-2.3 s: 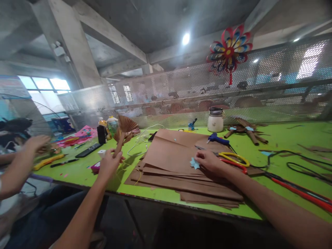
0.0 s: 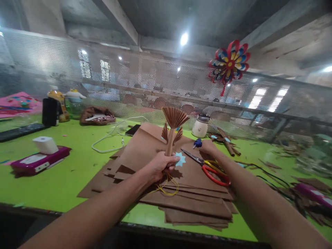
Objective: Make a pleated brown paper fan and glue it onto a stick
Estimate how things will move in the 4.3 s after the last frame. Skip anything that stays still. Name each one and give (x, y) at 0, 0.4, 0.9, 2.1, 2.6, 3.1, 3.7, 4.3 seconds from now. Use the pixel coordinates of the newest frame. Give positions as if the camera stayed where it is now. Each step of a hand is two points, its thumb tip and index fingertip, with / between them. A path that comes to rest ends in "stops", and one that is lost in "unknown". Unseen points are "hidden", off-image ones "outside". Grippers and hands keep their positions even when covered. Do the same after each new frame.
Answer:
blue hot glue gun: (199, 143) (211, 133) (203, 143) (201, 143) (201, 142) (200, 143) (203, 142) (199, 153)
right hand: (200, 149)/(200, 148) (208, 137)/(208, 137) (201, 150)/(197, 156) (199, 148)/(203, 161) (199, 148)/(203, 161) (198, 148)/(205, 161) (200, 148)/(198, 152) (203, 150)/(199, 146)

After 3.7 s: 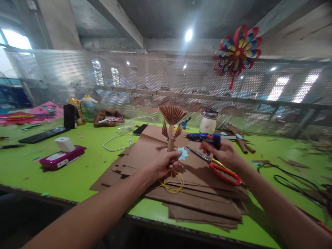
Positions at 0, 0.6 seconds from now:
blue hot glue gun: (206, 138) (205, 150)

